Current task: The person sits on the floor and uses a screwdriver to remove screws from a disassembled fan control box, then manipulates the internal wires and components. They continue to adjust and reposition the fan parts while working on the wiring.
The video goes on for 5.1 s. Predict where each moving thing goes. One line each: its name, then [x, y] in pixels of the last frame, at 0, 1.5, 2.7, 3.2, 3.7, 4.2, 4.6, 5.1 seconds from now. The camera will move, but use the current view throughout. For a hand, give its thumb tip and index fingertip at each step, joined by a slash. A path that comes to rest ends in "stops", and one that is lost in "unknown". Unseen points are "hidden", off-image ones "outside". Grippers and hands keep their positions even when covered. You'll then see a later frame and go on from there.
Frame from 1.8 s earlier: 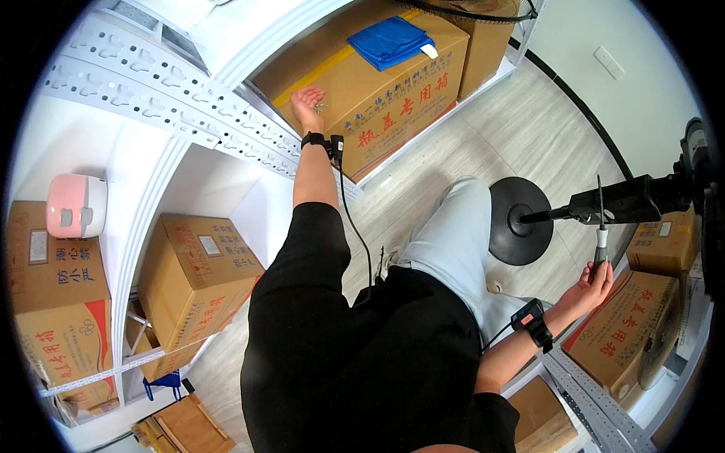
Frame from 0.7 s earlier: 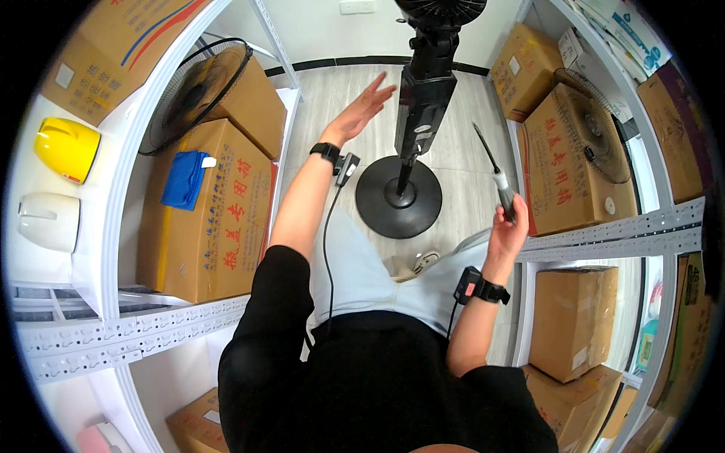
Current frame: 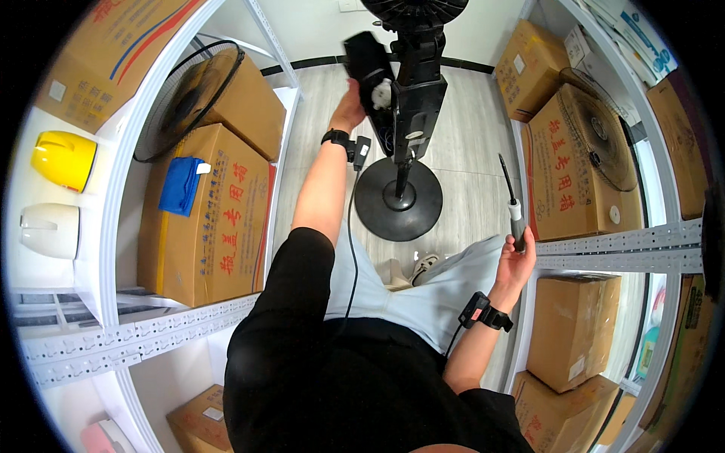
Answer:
gray-handled screwdriver: [515, 212] [402, 201] [381, 198] [358, 188] [365, 181] [355, 182] [364, 177] [362, 178]
black fan control panel cover: [377, 91] [342, 194] [339, 196] [339, 200] [347, 203] stops
round white fan timer: [383, 95] [351, 170] [361, 175] [361, 175] [369, 176] stops
left hand: [348, 73]/[374, 73] [313, 153]/[345, 147] [324, 156]/[358, 151] [321, 157]/[359, 153] [335, 156]/[363, 154] [340, 158]/[359, 156] stops
right hand: [530, 232]/[526, 225] [418, 206]/[428, 199] [394, 205]/[405, 192] [370, 188]/[372, 172] [379, 175]/[372, 160] [369, 181]/[354, 162] [382, 171]/[370, 154] [373, 175]/[372, 154]

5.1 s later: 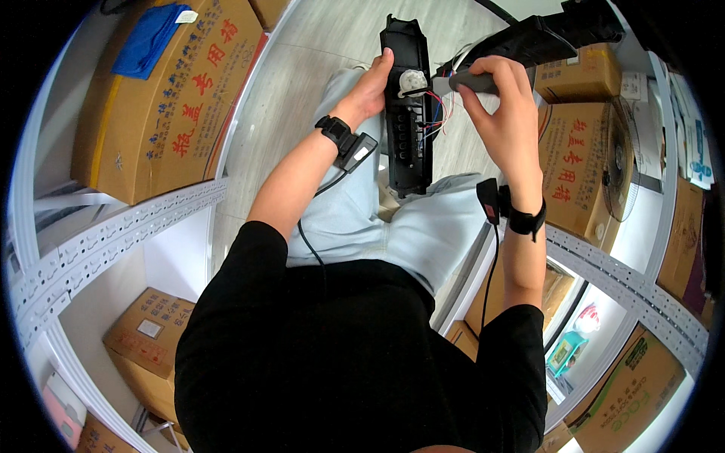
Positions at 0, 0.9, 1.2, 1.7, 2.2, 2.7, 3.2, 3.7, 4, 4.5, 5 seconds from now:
gray-handled screwdriver: [444, 85] [444, 92] [453, 92] [464, 74] [501, 75] [427, 74] [429, 66] [482, 83] [530, 131] [521, 126] [478, 90]
black fan control panel cover: [409, 106] [407, 107] [407, 107] [407, 111] [407, 111] [405, 111] [404, 111] [406, 110] [400, 84] [419, 109] [416, 104]
round white fan timer: [412, 83] [411, 83] [411, 83] [413, 86] [414, 87] [410, 90] [412, 90] [413, 88] [412, 56] [421, 82] [419, 86]
left hand: [388, 47]/[406, 56] [386, 47]/[404, 55] [386, 49]/[401, 53] [400, 58]/[410, 53] [403, 61]/[407, 63] [404, 61]/[409, 63] [399, 59]/[409, 63] [410, 73]/[411, 54] [413, 47]/[403, 8] [416, 71]/[420, 64] [415, 77]/[412, 65]
right hand: [459, 89]/[473, 66] [464, 90]/[477, 65] [470, 94]/[492, 70] [481, 79]/[510, 62] [524, 75]/[561, 76] [411, 69]/[415, 54] [413, 61]/[422, 47] [462, 60]/[469, 55] [531, 99]/[542, 104] [540, 131]/[554, 129] [494, 96]/[509, 94]

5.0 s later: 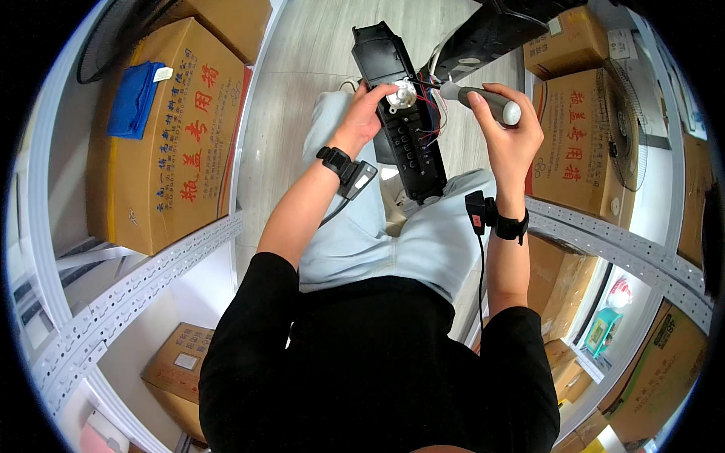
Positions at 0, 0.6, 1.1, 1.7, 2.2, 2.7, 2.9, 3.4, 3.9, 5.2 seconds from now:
gray-handled screwdriver: [453, 92] [446, 91] [443, 84] [437, 74] [432, 77] [440, 74] [435, 73] [439, 77] [435, 74] [449, 74]
left hand: [394, 87]/[390, 76] [393, 86]/[392, 77] [394, 88]/[392, 79] [399, 91]/[398, 80] [406, 97]/[401, 82] [406, 97]/[405, 82] [406, 96]/[404, 82] [406, 99]/[403, 83] [407, 99]/[403, 83] [397, 83]/[399, 74]
right hand: [470, 95]/[487, 88] [462, 95]/[479, 85] [463, 82]/[486, 73] [462, 75]/[465, 57] [447, 77]/[446, 54] [455, 73]/[467, 52] [446, 76]/[457, 53] [455, 83]/[461, 52] [447, 79]/[461, 53] [475, 80]/[492, 68]

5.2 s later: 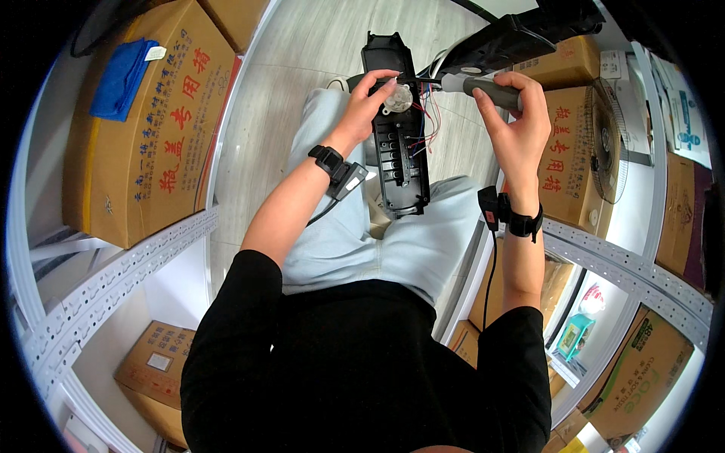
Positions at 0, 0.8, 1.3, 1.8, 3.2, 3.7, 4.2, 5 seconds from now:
gray-handled screwdriver: [455, 83] [480, 97] [475, 116] [406, 102] [436, 159] [464, 137] [448, 113] [431, 101]
black fan control panel cover: [398, 123] [395, 123] [390, 122] [385, 121] [377, 116] [371, 94] stops
round white fan timer: [398, 99] [392, 95] [386, 95] [380, 95] [409, 65] hidden hidden hidden
left hand: [395, 85]/[398, 77] [382, 84]/[379, 58] unknown
right hand: [480, 91]/[498, 81] [507, 106]/[538, 93] [459, 118]/[467, 92] [383, 105]/[397, 76] [419, 165]/[417, 146] [437, 132]/[451, 126] [457, 125]/[473, 113] [441, 112]/[469, 89]

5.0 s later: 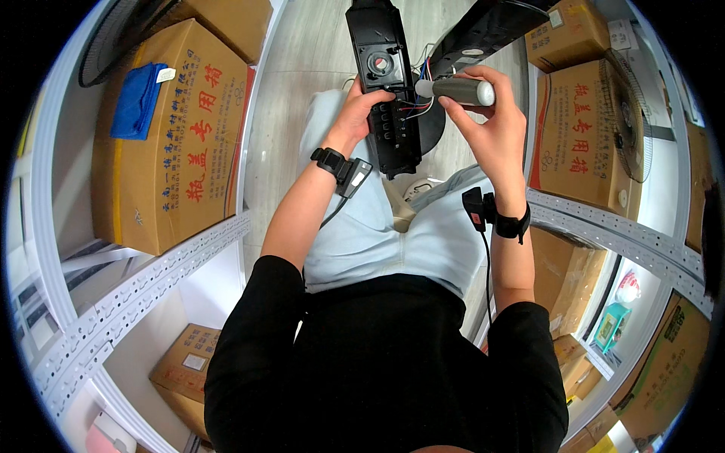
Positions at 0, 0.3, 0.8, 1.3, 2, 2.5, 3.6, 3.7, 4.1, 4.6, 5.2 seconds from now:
gray-handled screwdriver: [431, 88] [427, 92] [433, 89] [424, 89] [425, 83] [421, 80] [424, 79] [429, 80] [430, 81] [429, 83] [446, 77]
left hand: [390, 94]/[383, 71] [390, 95]/[385, 73] [393, 94]/[390, 71] [393, 95]/[385, 72] [392, 94]/[386, 73] [392, 95]/[384, 74] [396, 101]/[357, 57] [397, 101]/[359, 53] [398, 102]/[367, 49] [398, 101]/[390, 61] [397, 88]/[396, 84]
right hand: [442, 99]/[467, 70] [443, 96]/[462, 76] [458, 96]/[464, 79] [438, 90]/[456, 76] [436, 87]/[444, 63] [438, 82]/[440, 62] [444, 86]/[439, 60] [452, 86]/[446, 58] [444, 81]/[448, 55] [450, 88]/[447, 64] [475, 80]/[489, 54]

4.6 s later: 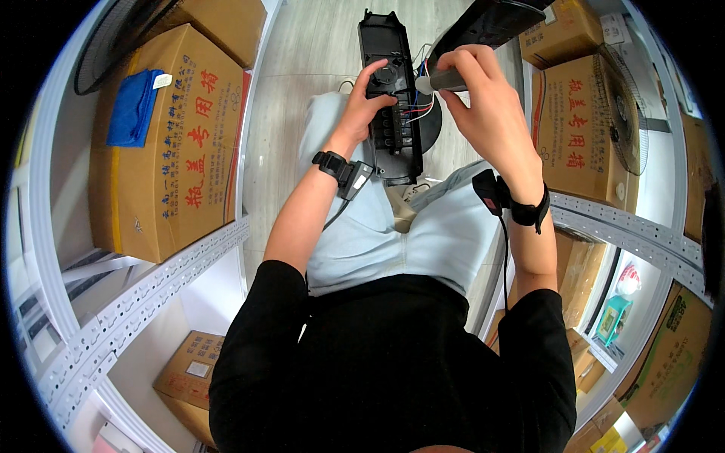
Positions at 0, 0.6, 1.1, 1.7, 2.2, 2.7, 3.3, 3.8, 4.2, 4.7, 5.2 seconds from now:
gray-handled screwdriver: [428, 84] [445, 77] [450, 74] [405, 95] [418, 43] [483, 101] [441, 146] [434, 145] [429, 141] stops
left hand: [396, 101]/[387, 63] [395, 89]/[394, 84] [388, 82]/[393, 81] [391, 87]/[396, 83] [401, 101]/[397, 76] [387, 88]/[376, 73] stops
right hand: [449, 88]/[446, 64] [474, 79]/[487, 53] [435, 87]/[441, 63] [401, 94]/[390, 79] [406, 45]/[414, 28] [483, 97]/[503, 86] [451, 150]/[464, 136] [443, 150]/[468, 123] [448, 151]/[455, 132] [449, 151]/[451, 131] [455, 148]/[450, 131]

